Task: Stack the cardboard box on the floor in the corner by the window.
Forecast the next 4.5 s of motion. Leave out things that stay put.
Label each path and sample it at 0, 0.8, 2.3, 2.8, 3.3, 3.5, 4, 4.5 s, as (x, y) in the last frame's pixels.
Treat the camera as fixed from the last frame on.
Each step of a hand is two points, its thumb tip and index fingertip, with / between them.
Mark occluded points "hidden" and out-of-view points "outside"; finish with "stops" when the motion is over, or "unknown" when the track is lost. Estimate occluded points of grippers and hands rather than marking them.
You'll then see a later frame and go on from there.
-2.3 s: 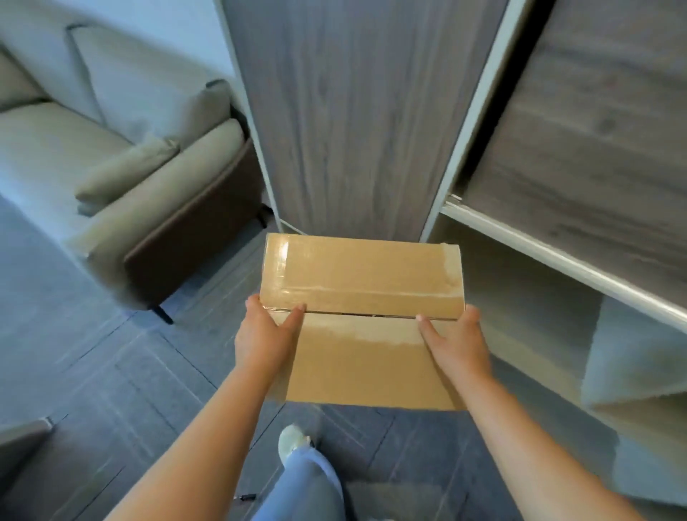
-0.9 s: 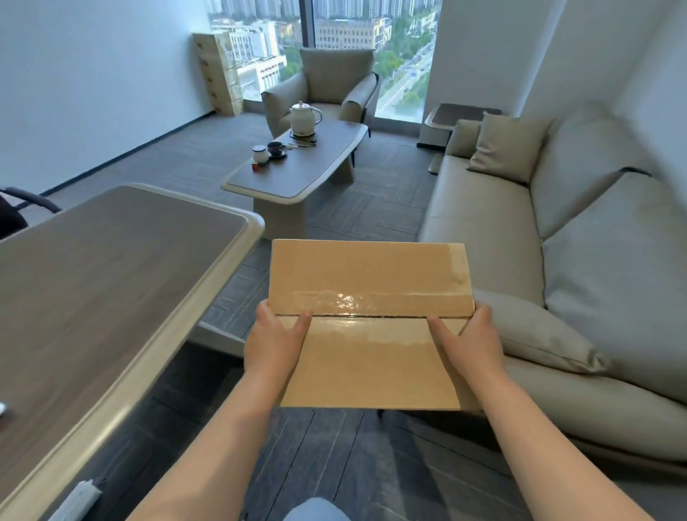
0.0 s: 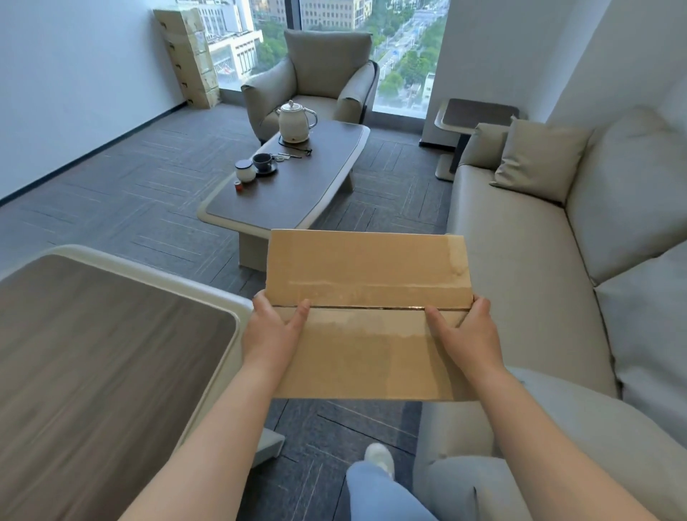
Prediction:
brown cardboard box: (368, 313) (338, 192) (149, 146) (74, 138) (33, 105) (26, 95) (12, 77) (32, 62)
left hand: (305, 297)/(268, 290) (296, 187)/(269, 195) (113, 153)/(93, 172) (31, 143)/(5, 160) outside outside outside outside
right hand: (430, 305)/(461, 300) (373, 176)/(391, 170) (167, 126)/(179, 121) (97, 119)/(116, 115) (56, 90)/(75, 88) (49, 81)/(67, 79) (37, 67)/(58, 66) (54, 54)/(72, 54)

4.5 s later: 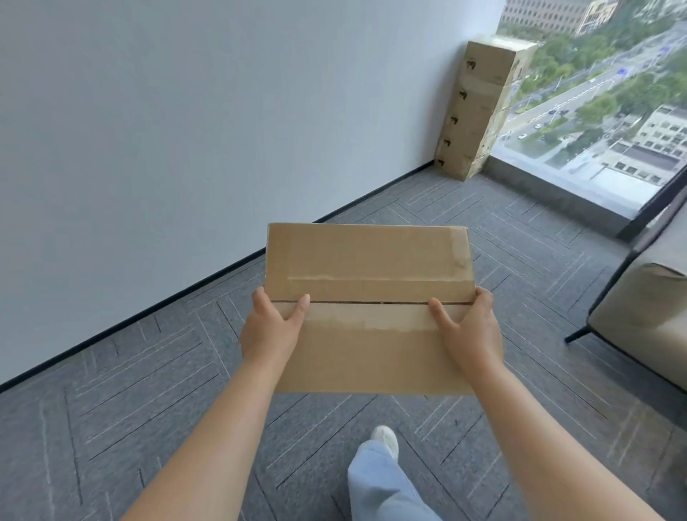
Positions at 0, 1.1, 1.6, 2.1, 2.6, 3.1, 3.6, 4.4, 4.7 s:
brown cardboard box: (370, 307) (389, 146) (411, 118) (438, 88) (470, 71) (495, 50) (515, 41) stops
left hand: (304, 293)/(266, 286) (354, 91)/(336, 90) (387, 64)/(372, 64) (417, 37)/(404, 38) (449, 17)/(439, 17) (479, 1)/(468, 4) outside (498, 1)/(492, 0) (488, 3)/(482, 2)
right hand: (434, 297)/(469, 287) (417, 101)/(440, 104) (439, 74)/(458, 79) (463, 43)/(480, 46) (486, 29)/(502, 34) (515, 10)/(529, 13) (534, 1)/(545, 6) (535, 7)/(547, 9) (531, 10)/(544, 12)

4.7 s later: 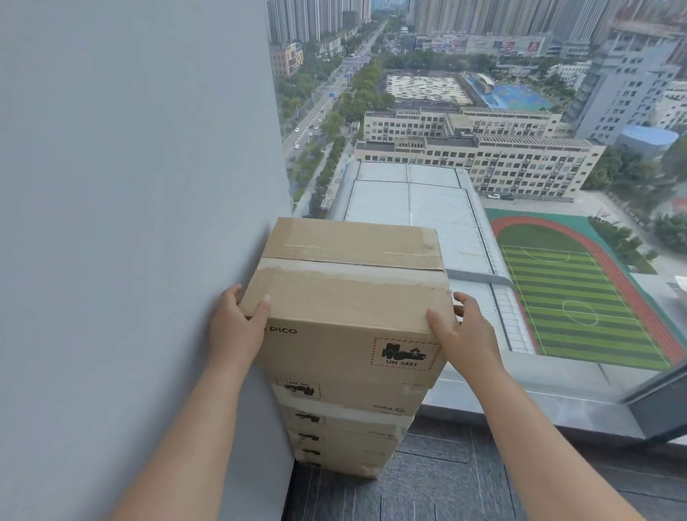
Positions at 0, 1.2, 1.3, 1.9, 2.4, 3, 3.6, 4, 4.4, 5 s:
left hand: (264, 295)/(237, 282) (259, 317)/(256, 317) (281, 336)/(261, 326) (280, 368)/(263, 349) (279, 366)/(264, 355) (313, 396)/(312, 387) (576, 481)/(577, 451) outside unknown
right hand: (429, 308)/(454, 290) (412, 327)/(450, 317) (401, 358)/(437, 335) (413, 384)/(423, 373) (415, 385)/(425, 378) (444, 408)/(454, 387) outside outside unknown

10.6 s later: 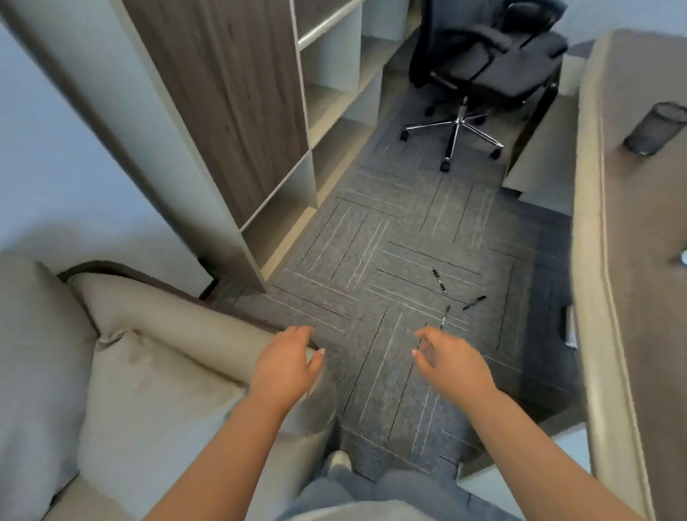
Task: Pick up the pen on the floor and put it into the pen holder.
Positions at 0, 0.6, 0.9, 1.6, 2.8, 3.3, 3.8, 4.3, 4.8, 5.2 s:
black pen with silver tip: (439, 280) (439, 280) (439, 280) (439, 280) (449, 284) (471, 275) (463, 259) (465, 204) (542, 72) (640, 36)
gray translucent pen: (444, 317) (444, 317) (444, 317) (444, 317) (444, 317) (451, 314) hidden hidden hidden (666, 61)
black capped pen: (474, 303) (474, 303) (474, 303) (474, 303) (474, 303) (474, 303) (478, 297) (478, 227) (564, 91) (663, 55)
left hand: (321, 345)/(312, 324) (435, 216)/(430, 207) (427, 182)/(422, 176) (486, 150)/(489, 151) (447, 278)/(451, 280) (470, 274)/(468, 274) (461, 260)/(460, 260) (464, 203)/(462, 206) (540, 74)/(534, 81) (641, 38)/(624, 52)
right hand: (413, 346)/(414, 329) (508, 264)/(510, 259) (500, 188)/(501, 185) (500, 190)/(504, 196) (463, 301)/(466, 302) (452, 306)/(454, 309) (474, 297)/(480, 300) (473, 226)/(472, 229) (555, 97)/(552, 99) (670, 53)/(656, 59)

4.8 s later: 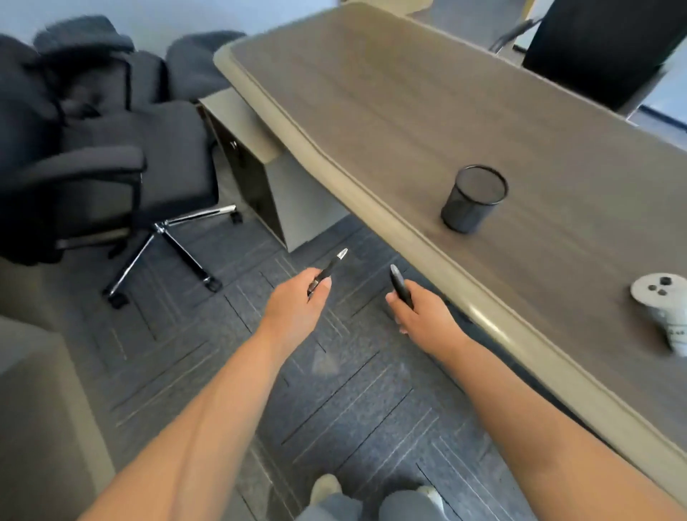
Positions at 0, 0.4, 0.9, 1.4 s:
black pen with silver tip: (326, 272) (437, 166) (493, 113) (487, 154)
gray translucent pen: hidden (536, 203) (565, 122) (521, 172)
black capped pen: (404, 290) (532, 200) (562, 116) (519, 163)
left hand: (327, 276)/(328, 287) (439, 171)/(424, 191) (498, 114)/(496, 110) (492, 162)/(480, 163)
right hand: (386, 293)/(396, 307) (504, 178)/(506, 202) (546, 102)/(538, 123) (503, 168)/(503, 173)

